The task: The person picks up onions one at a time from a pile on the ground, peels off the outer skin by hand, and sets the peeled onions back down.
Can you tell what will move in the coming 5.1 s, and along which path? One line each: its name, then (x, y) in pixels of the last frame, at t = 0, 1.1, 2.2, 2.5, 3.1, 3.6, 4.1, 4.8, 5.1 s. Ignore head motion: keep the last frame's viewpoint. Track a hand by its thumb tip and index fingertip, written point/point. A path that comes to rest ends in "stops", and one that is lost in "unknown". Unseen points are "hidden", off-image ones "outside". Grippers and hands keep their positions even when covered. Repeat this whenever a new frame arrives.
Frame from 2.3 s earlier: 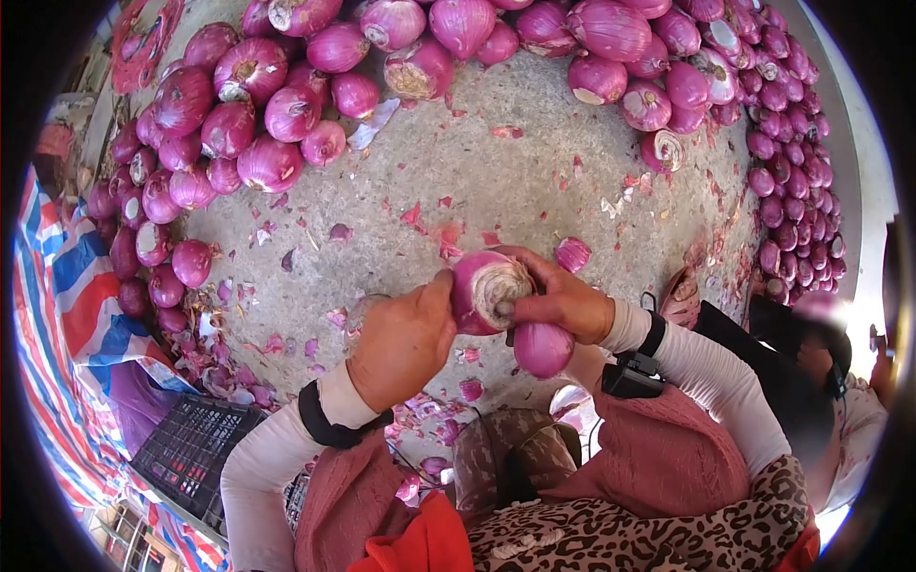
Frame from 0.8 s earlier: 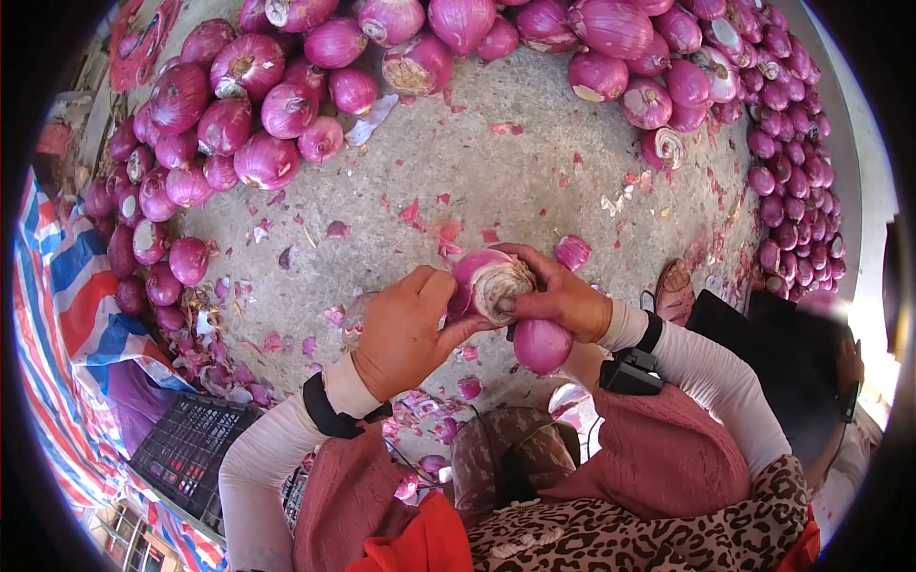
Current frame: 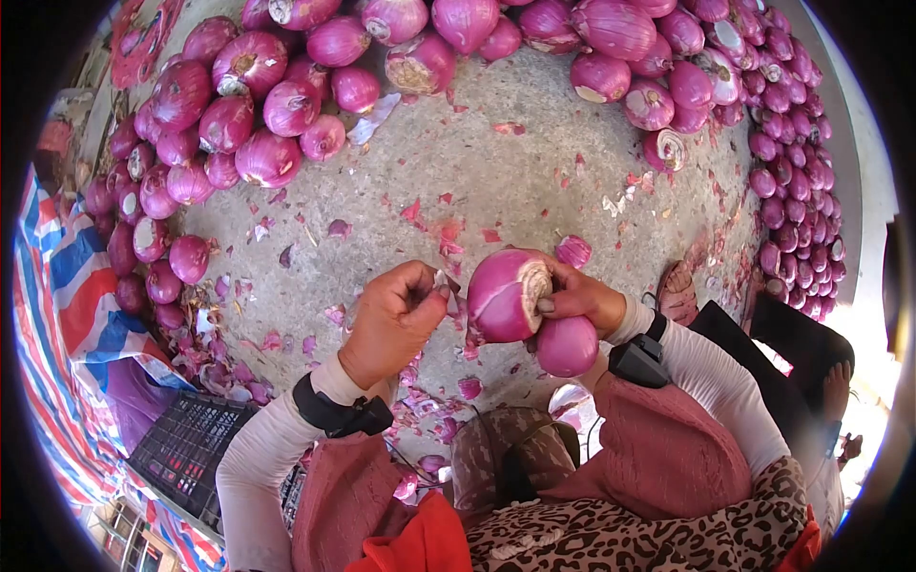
large red onion with pale root end: (507, 296) (484, 303) (487, 301) (486, 303) (510, 261) (529, 235) (475, 293) (464, 270) (478, 285)
small peeled red onion: (567, 345) (547, 350) (542, 351) (541, 351) (548, 327) (569, 306) (542, 348) (524, 346) (529, 335)
left hand: (437, 292)/(433, 302) (452, 313)/(467, 260) (441, 314)/(466, 271) (444, 314)/(468, 292) (433, 296)/(458, 273) (474, 344)/(469, 300) (469, 308)/(464, 261) (463, 305)/(445, 237) (465, 305)/(452, 255)
right hand: (536, 306)/(504, 258) (512, 303)/(484, 281) (506, 332)/(487, 262) (511, 332)/(489, 260) (526, 282)/(511, 232) (556, 242)/(523, 249) (511, 322)/(491, 248) (504, 321)/(477, 262) (510, 305)/(486, 257)

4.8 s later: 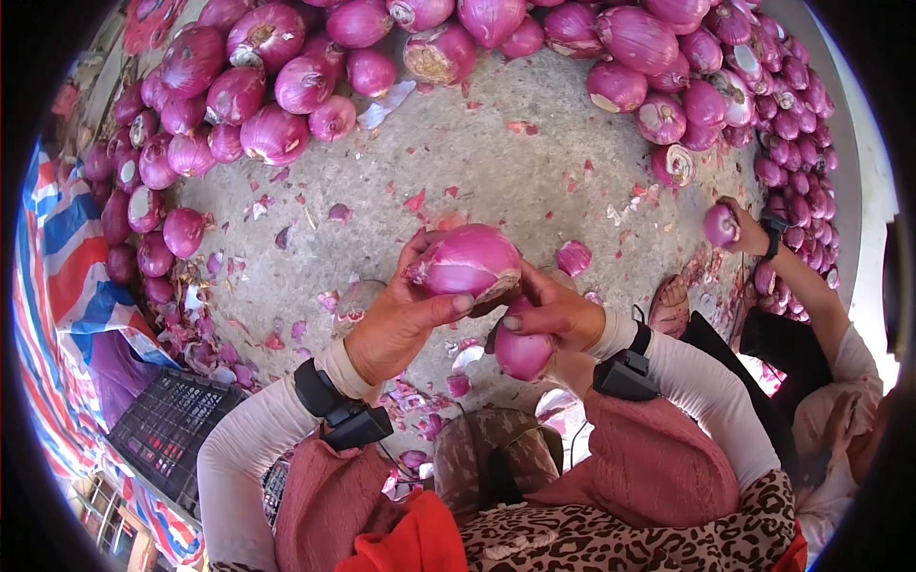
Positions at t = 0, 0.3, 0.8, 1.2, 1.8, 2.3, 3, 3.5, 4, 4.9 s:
large red onion with pale root end: (469, 265) (482, 281) (470, 293) (482, 289) (492, 297) (490, 304) (492, 298) (501, 301) (512, 291) (483, 300)
small peeled red onion: (524, 347) (530, 337) (545, 338) (526, 350) (543, 348) (540, 352) (540, 348) (549, 349) (560, 343) (547, 351)
left hand: (468, 300)/(453, 229) (470, 301)/(458, 248) (470, 308)/(454, 252) (477, 302)/(459, 261) (465, 306)/(461, 270) (453, 318)/(455, 274) (443, 308)/(452, 268) (454, 316)/(465, 287) (441, 318)/(458, 301) (474, 311)/(464, 261)
right hand: (507, 320)/(482, 259) (514, 304)/(491, 254) (522, 319)/(496, 263) (509, 311)/(485, 261) (516, 309)/(492, 266) (509, 322)/(490, 266) (514, 314)/(495, 258) (533, 305)/(496, 267) (553, 287)/(502, 282) (518, 313)/(493, 271)

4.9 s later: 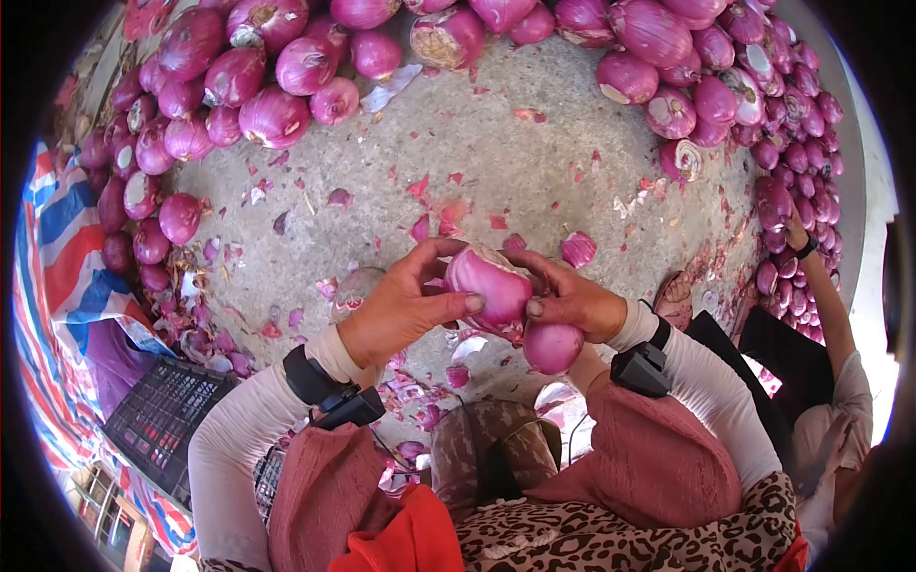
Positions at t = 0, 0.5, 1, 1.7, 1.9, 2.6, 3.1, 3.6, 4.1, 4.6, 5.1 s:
large red onion with pale root end: (488, 290) (485, 320) (477, 312) (468, 307) (478, 290) (472, 294) (473, 295) (481, 295) (480, 305) (483, 311) (477, 315)
small peeled red onion: (552, 345) (551, 360) (536, 361) (525, 354) (530, 339) (524, 342) (527, 342) (536, 339) (533, 348) stops
left hand: (479, 302)/(468, 250) (471, 334)/(484, 284) (455, 326)/(463, 276) (426, 300)/(450, 268) (451, 294)/(459, 260) (442, 310)/(454, 256) (435, 304)/(454, 256) (453, 309)/(464, 253) (452, 317)/(465, 268) (454, 318)/(474, 276) (436, 303)/(461, 280)
right hand: (525, 305)/(498, 260) (511, 345)/(491, 281) (490, 352)/(482, 275) (483, 344)/(476, 261) (495, 324)/(486, 248) (484, 318)/(486, 257) (489, 319)/(485, 257) (500, 312)/(490, 256) (493, 328)/(483, 270) (498, 335)/(483, 277) (497, 334)/(481, 277)

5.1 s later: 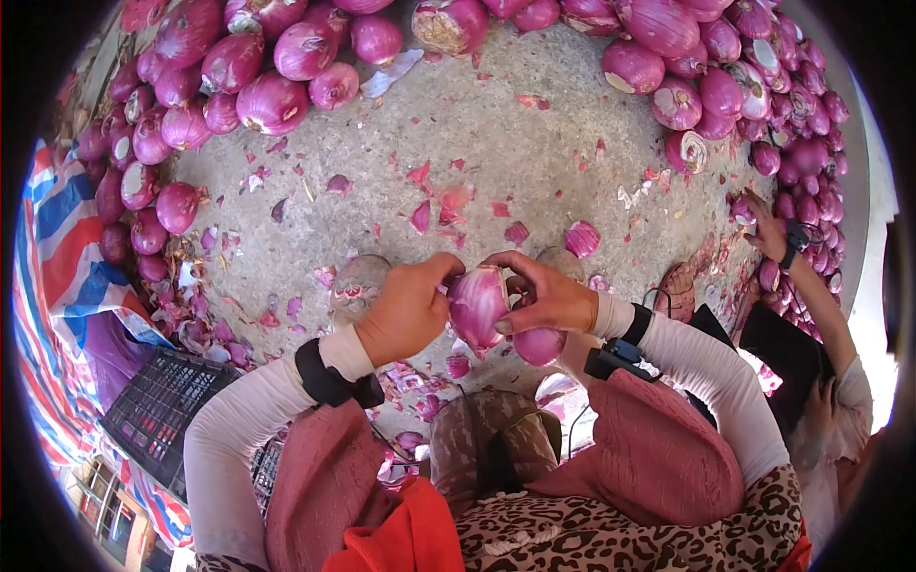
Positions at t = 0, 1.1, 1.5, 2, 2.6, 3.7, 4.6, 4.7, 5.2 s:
large red onion with pale root end: (478, 305) (487, 284) (500, 287) (507, 289) (488, 277) (510, 258) (499, 264) (502, 264) (507, 289)
small peeled red onion: (540, 343) (544, 331) (555, 329) (567, 326) (561, 343) (565, 317) (556, 324) (562, 325) (576, 336)
left hand: (437, 292)/(462, 268) (457, 302)/(461, 252) (453, 296)/(468, 259) (479, 279)/(481, 246) (440, 289)/(464, 237) (456, 281)/(460, 248) (449, 284)/(466, 247) (444, 280)/(465, 251) (436, 282)/(452, 266)
right hand: (499, 324)/(483, 266) (508, 289)/(493, 254) (529, 274)/(491, 264) (543, 269)/(498, 271) (524, 332)/(505, 230) (552, 254)/(509, 235) (542, 267)/(498, 254) (543, 266)/(502, 245) (550, 310)/(507, 255)

